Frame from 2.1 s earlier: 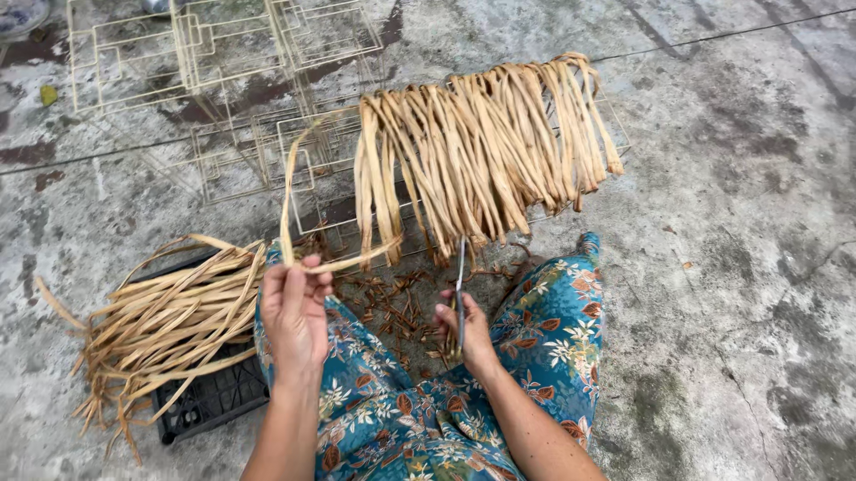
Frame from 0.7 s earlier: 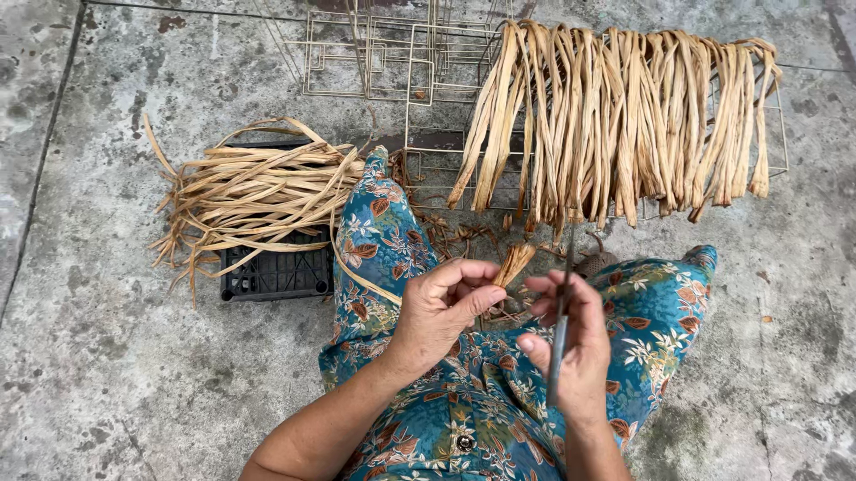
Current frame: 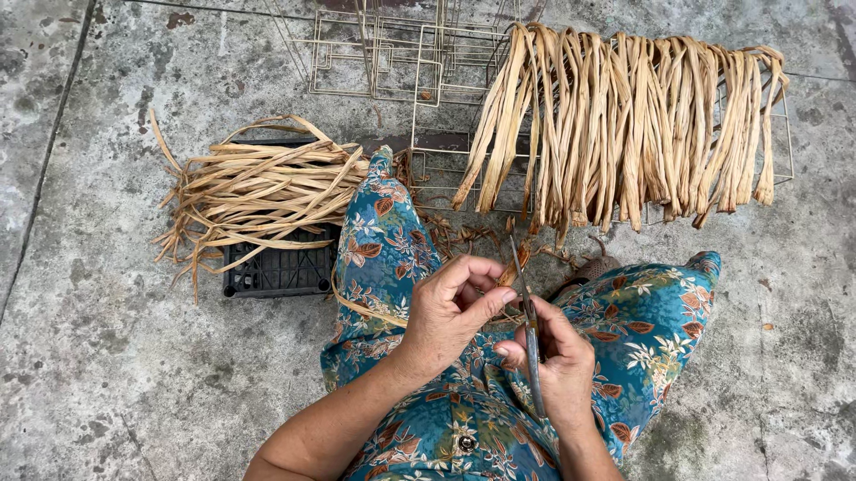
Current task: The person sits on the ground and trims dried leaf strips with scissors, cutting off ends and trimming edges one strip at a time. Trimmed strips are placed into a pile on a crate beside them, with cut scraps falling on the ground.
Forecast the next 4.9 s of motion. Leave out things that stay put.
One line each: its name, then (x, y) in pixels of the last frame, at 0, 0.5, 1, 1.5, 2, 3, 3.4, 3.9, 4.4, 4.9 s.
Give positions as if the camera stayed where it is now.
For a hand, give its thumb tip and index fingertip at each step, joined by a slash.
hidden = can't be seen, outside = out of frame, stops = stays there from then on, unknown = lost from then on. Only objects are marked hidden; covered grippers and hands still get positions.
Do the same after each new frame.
large metal scissors: (528, 318) (554, 304) (736, 329) (721, 330) (577, 336) (622, 276) (612, 273) (591, 270) (587, 272) (580, 273)
dried leaf strip: (381, 317) (390, 321) (526, 320) (491, 354) (466, 369) (203, 151) (272, 181) hidden hidden hidden
dried leaf strip: hidden hidden hidden hidden hidden hidden hidden (508, 120) (508, 120) (485, 140)
left hand: (510, 295)/(499, 275) (529, 319)/(526, 297) (472, 271)/(491, 280) (448, 268)/(463, 258) (489, 305)/(503, 291) (135, 119)/(170, 105) (144, 159)/(132, 167) (396, 141)/(397, 131) (467, 183)/(458, 172) (454, 253)/(447, 221)
right hand: (496, 348)/(522, 298) (511, 327)/(531, 293) (679, 335)/(699, 320) (675, 350)/(716, 331) (560, 369)/(569, 311) (608, 288)/(601, 273) (600, 286)/(592, 274) (578, 281)/(572, 271) (571, 281)/(565, 274) (563, 283)/(559, 276)

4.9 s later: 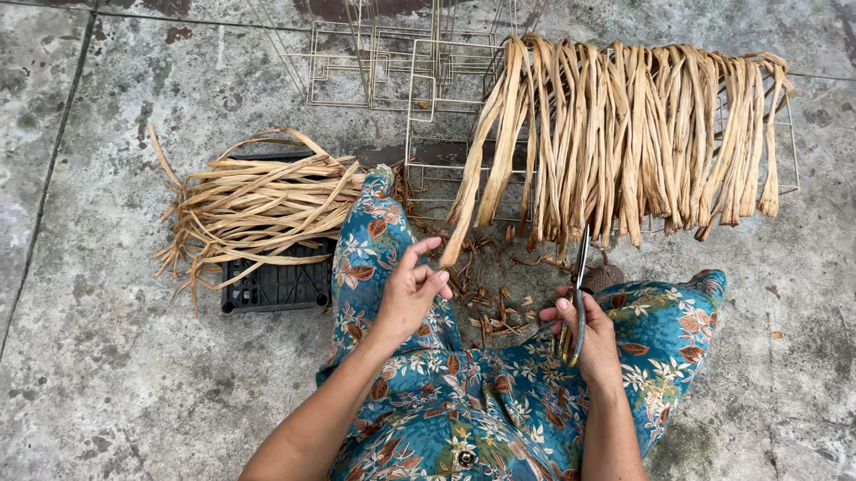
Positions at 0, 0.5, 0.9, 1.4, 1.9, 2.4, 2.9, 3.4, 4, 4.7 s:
large metal scissors: (578, 290) (570, 292) (572, 293) (566, 292) (551, 296) (529, 272) (535, 268) (552, 277) (566, 420) (633, 305)
dried leaf strip: (476, 160) (478, 151) (490, 154) (484, 149) (485, 146) (493, 168) (519, 186) (526, 190) (440, 262) (508, 262)
left hand: (448, 273)/(441, 240) (468, 240)/(443, 208) (477, 246)/(474, 249) (450, 228)/(460, 225) (447, 238)/(455, 234) (473, 269)/(480, 277) (479, 240)/(474, 231) (449, 191)/(462, 180) (450, 182)/(458, 171) (496, 396)/(510, 383)
right hand: (560, 301)/(557, 292) (554, 302)/(550, 293) (557, 300)/(553, 291) (549, 301)/(547, 291) (535, 301)/(534, 292) (509, 283)/(521, 262) (509, 271)/(524, 253) (517, 291)/(533, 273) (533, 452)/(530, 416) (608, 346)/(591, 324)

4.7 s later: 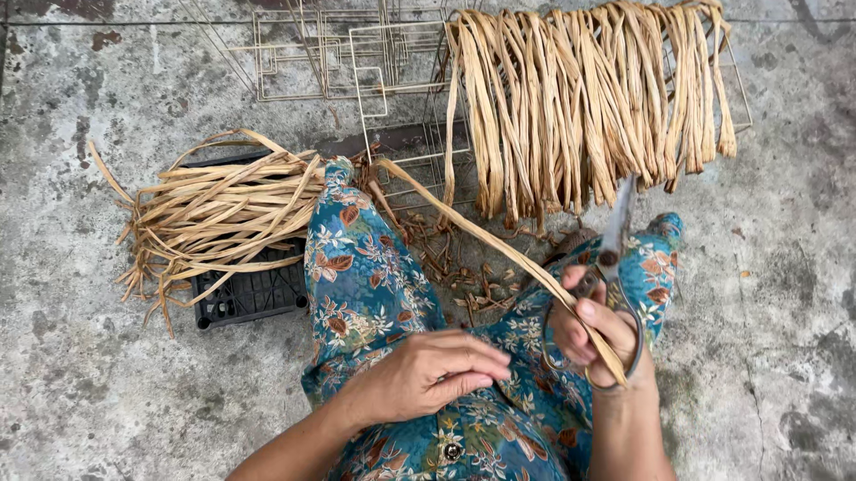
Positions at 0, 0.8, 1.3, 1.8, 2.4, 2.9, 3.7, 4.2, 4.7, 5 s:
large metal scissors: (609, 262) (655, 284) (609, 275) (523, 325) (524, 319) (524, 319) (545, 313) (729, 398) (727, 397) (541, 324)
dried leaf strip: (481, 235) (495, 317) (500, 318) (486, 297) (491, 307) (492, 313) (508, 315) (517, 352) (438, 369) (430, 394)
left hand: (485, 371)/(498, 356) (509, 305)/(516, 293) (511, 301)/(522, 294) (486, 281)/(488, 277) (495, 287)/(495, 291) (496, 294)/(495, 298) (504, 314)/(507, 309) (484, 292)/(502, 301) (420, 273)/(445, 272) (458, 311)/(463, 305)
right hand: (589, 305)/(570, 287) (572, 304)/(601, 264) (548, 295)/(575, 247) (483, 366)/(508, 278) (492, 350)/(502, 296) (491, 346)/(496, 315) (502, 334)/(520, 303) (699, 416)/(701, 377) (649, 380)/(668, 319) (518, 358)/(533, 299)

